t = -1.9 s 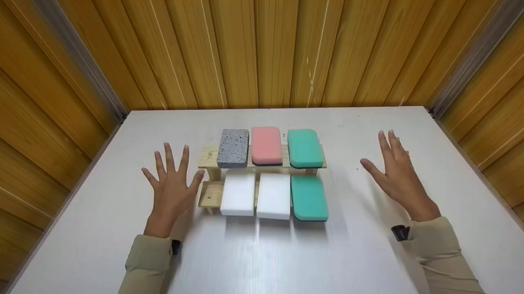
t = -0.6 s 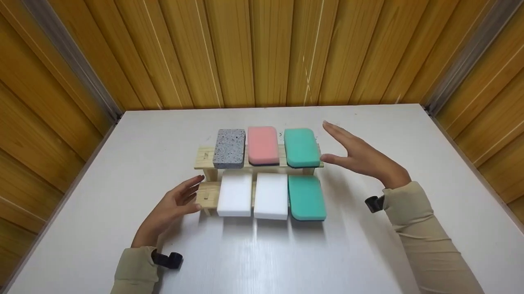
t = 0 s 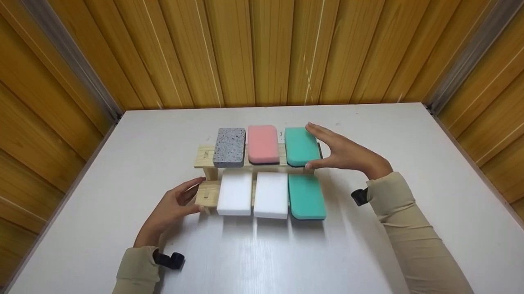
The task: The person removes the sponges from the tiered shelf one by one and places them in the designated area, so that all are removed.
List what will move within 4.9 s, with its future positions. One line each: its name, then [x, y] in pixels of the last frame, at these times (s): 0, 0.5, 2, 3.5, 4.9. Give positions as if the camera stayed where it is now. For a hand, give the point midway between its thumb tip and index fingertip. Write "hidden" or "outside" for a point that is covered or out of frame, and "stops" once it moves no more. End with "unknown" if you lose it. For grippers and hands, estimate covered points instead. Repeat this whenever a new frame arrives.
teal sponge with dark underside: [302, 146] [300, 147] hidden [341, 151] [337, 165]

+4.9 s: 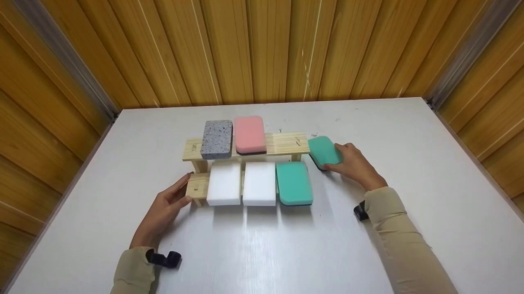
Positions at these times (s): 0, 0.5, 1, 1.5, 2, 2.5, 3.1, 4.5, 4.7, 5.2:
right hand: [334, 158] [339, 160] [342, 153] [343, 139] [337, 128] [319, 124] [289, 126] [258, 136] stops

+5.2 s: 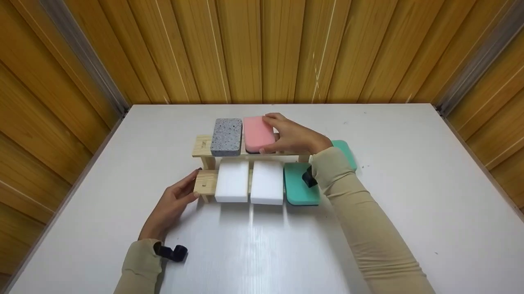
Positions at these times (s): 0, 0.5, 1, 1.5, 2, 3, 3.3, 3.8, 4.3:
pink sponge with dark underside: [260, 135] [262, 134] [267, 134] [273, 134] [280, 134] [304, 133] [313, 134] [329, 134] [343, 137]
right hand: [265, 136] [268, 136] [274, 135] [280, 135] [288, 135] [313, 136] [322, 137] [338, 138] [351, 141]

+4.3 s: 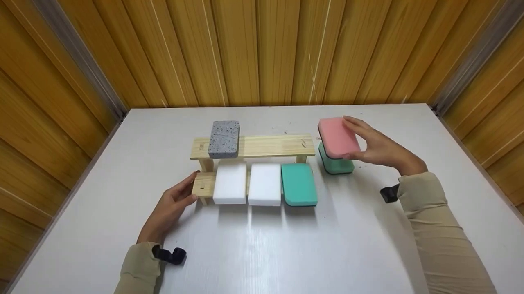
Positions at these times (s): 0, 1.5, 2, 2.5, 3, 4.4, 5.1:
pink sponge with dark underside: [339, 137] [362, 146] [365, 149] [365, 152] hidden [362, 158] [362, 161]
right hand: [347, 141] [371, 151] [375, 153] [374, 155] unknown

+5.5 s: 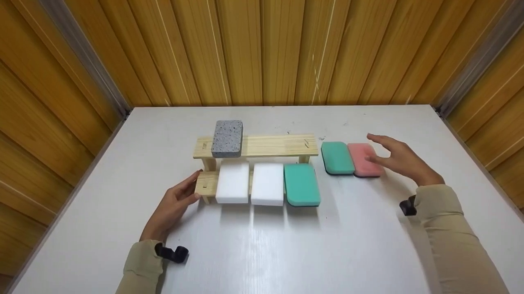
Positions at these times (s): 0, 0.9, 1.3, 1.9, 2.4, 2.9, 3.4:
right hand: [371, 150] [347, 139] [334, 136] [315, 132] [298, 130] [282, 130] [268, 130]

